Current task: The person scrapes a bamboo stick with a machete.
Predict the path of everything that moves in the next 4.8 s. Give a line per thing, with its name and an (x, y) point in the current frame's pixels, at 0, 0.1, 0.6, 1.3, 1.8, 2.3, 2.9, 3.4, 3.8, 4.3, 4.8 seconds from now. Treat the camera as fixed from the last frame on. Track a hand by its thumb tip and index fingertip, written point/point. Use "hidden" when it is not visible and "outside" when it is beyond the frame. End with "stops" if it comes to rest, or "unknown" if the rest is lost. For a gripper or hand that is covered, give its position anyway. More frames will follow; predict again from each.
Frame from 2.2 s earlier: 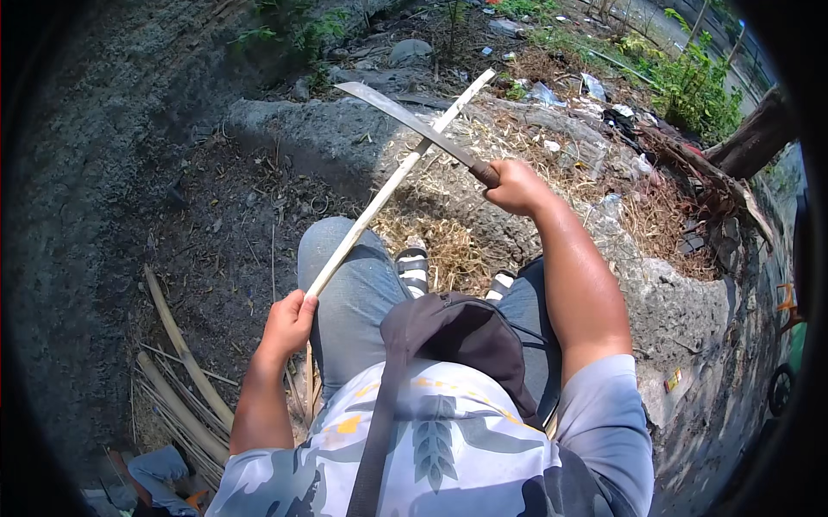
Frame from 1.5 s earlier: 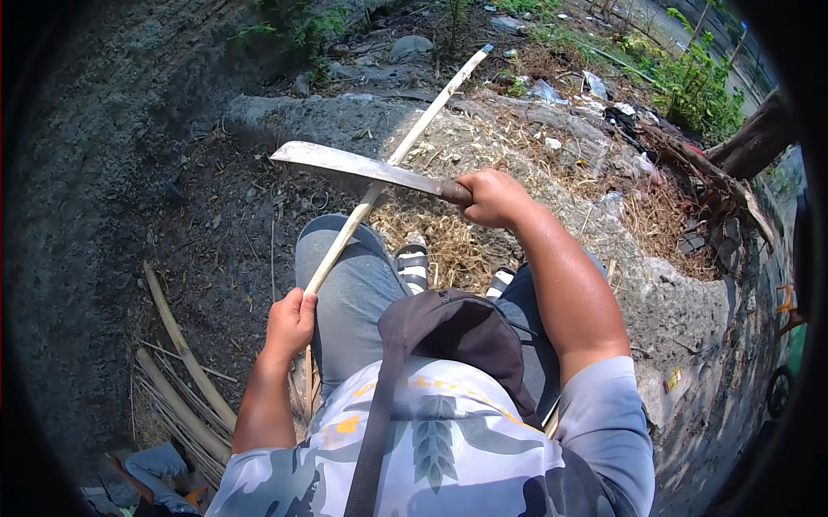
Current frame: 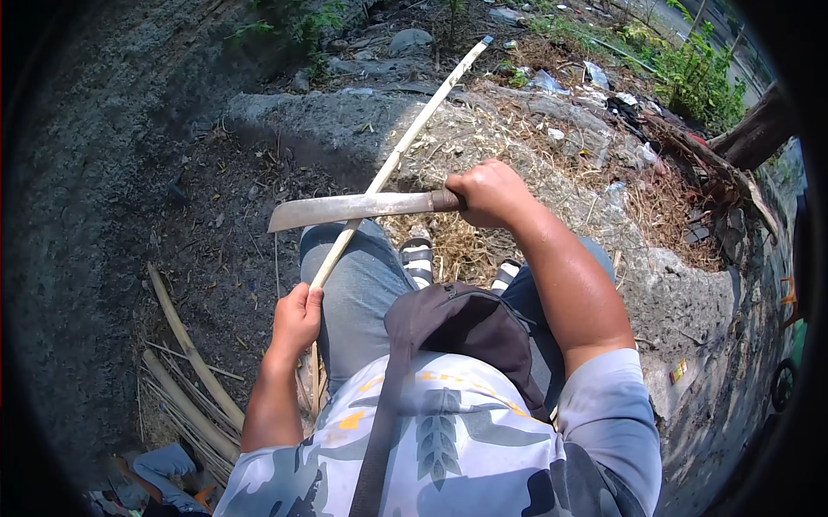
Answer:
machete with brown handle: (379, 204) (382, 180) (379, 208) (379, 196) (419, 132) (439, 118) (441, 100) (393, 166) (460, 103) (397, 153) (451, 94)
right hand: (470, 202)/(460, 195) (477, 194)/(470, 189) (469, 204)/(461, 199) (468, 206)/(459, 196) (496, 186)/(491, 177) (510, 180)/(506, 173) (506, 169)/(503, 161) (483, 186)/(476, 176) (510, 168)/(509, 161) (490, 182)/(482, 169) (502, 167)/(503, 160)

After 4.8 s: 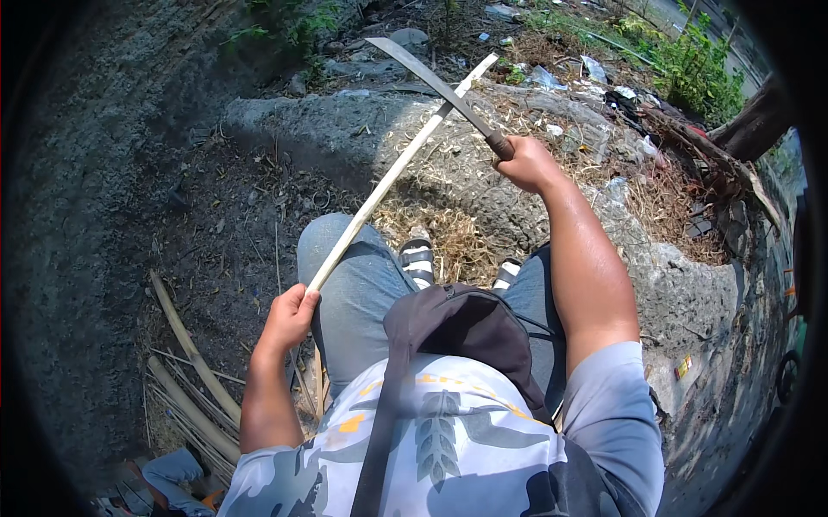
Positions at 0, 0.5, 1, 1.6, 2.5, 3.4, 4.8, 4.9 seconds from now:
long pale bamboo stick: (380, 191) (385, 195) (385, 190) (387, 191) (368, 171) (380, 157) stops
machete with brown handle: (446, 93) (478, 88) (409, 140) (463, 91) (588, 154) (687, 159) (671, 203) (705, 174)
left hand: (317, 290)/(307, 308) (318, 290)/(308, 308) (317, 288)/(306, 307) (318, 288)/(307, 307) (315, 288)/(306, 308) (330, 275)/(327, 292) stops
right hand: (500, 166)/(501, 159) (510, 158)/(517, 152) (473, 186)/(480, 173) (502, 162)/(509, 154) (572, 135)/(575, 142) (642, 204)/(645, 215) (612, 320)/(621, 318) (630, 299)/(639, 301)

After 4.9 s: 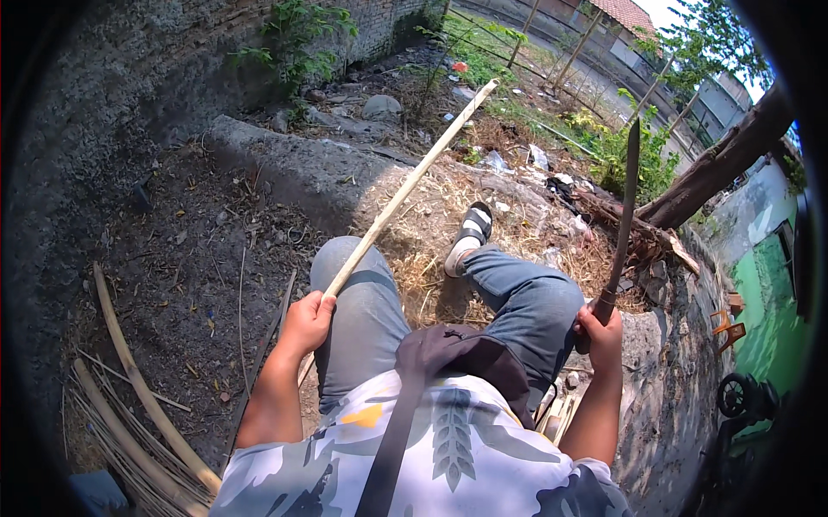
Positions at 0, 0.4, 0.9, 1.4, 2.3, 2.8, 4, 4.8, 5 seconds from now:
long pale bamboo stick: (393, 206) (377, 209) (377, 213) (376, 217) (373, 216) (378, 242) stops
machete with brown handle: (626, 226) (463, 139) (442, 167) (396, 221) (418, 183) (454, 176) (455, 173) (461, 166) (458, 178)
left hand: (332, 297)/(320, 314) (321, 302)/(310, 321) (317, 306)/(305, 325) (315, 306)/(303, 326) (310, 306)/(299, 325) (308, 329)/(294, 346) stops
right hand: (578, 312)/(583, 314) (497, 233)/(507, 226) (488, 225)/(490, 217) (462, 248)/(467, 236) (464, 228)/(471, 218) (488, 228)/(493, 219) (495, 226)/(494, 220) (501, 218)/(497, 211) (499, 225)/(496, 218)

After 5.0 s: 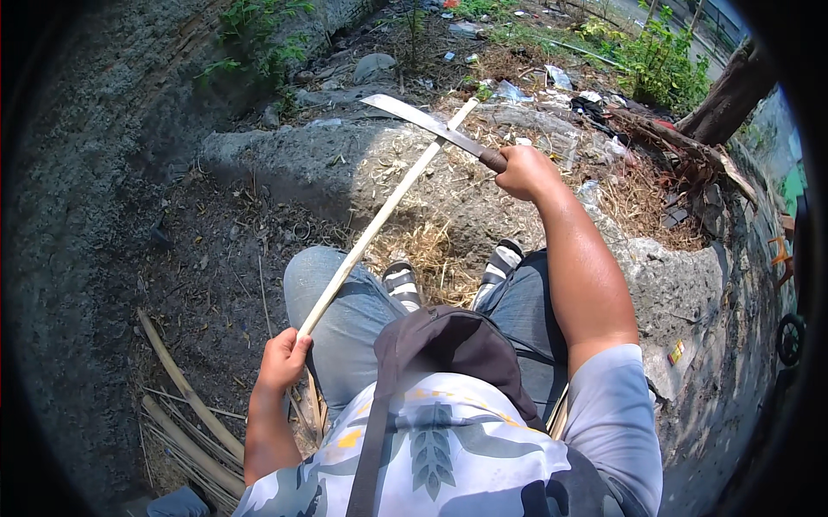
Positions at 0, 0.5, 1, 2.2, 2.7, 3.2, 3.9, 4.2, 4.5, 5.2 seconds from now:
long pale bamboo stick: (373, 227) (373, 221) (373, 223) (372, 223) (350, 197) (345, 201) (348, 219) (348, 224) (350, 228) (382, 230)
machete with brown handle: (441, 129) (445, 138) (442, 143) (417, 181) (518, 119) (461, 85) (397, 177) (398, 180) (379, 191) (405, 153)
right hand: (505, 177)/(501, 168) (507, 188)/(513, 173) (512, 187)/(513, 173) (500, 201)/(500, 185) (527, 172)/(537, 172) (496, 160)/(509, 153) (472, 204)/(476, 189) (471, 207)/(477, 192) (461, 207)/(467, 193) (470, 190)/(481, 176)

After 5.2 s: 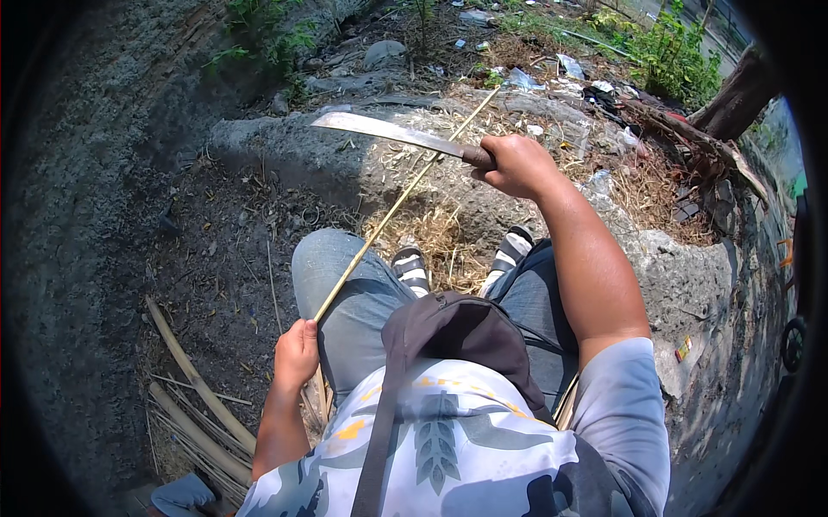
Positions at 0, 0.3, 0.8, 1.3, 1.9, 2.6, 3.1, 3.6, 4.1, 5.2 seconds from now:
long pale bamboo stick: (389, 215) (386, 213) (369, 204) (372, 211) (373, 198) stops
machete with brown handle: (413, 137) (395, 181) (385, 184) (434, 115) (390, 167) (399, 160) (383, 181) (394, 165) (444, 102) (415, 121)
right hand: (479, 175)/(490, 161) (475, 194)/(482, 174) (479, 191)/(473, 180) (504, 164)/(503, 153) (475, 195)/(471, 183) (479, 186)/(479, 174) (466, 193)/(469, 178) (476, 194)/(477, 179) (501, 162)/(506, 150) (481, 171)/(486, 160)

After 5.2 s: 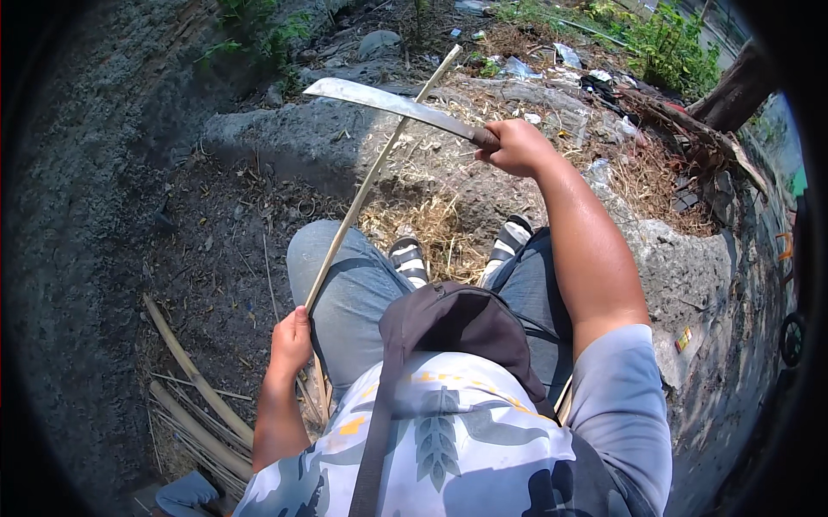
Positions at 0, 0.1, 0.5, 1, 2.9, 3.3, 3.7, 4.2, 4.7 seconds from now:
machete with brown handle: (411, 110) (445, 82) (373, 179) (391, 135) (403, 131) (392, 154) (403, 134) (415, 137) (393, 160)
right hand: (479, 160)/(485, 149) (491, 150)/(500, 141) (452, 188)/(459, 172) (465, 177)/(469, 164) (472, 179)/(478, 163) (467, 179)/(478, 163) (474, 177)/(484, 160) (486, 167)/(505, 147) (489, 172)/(485, 159)

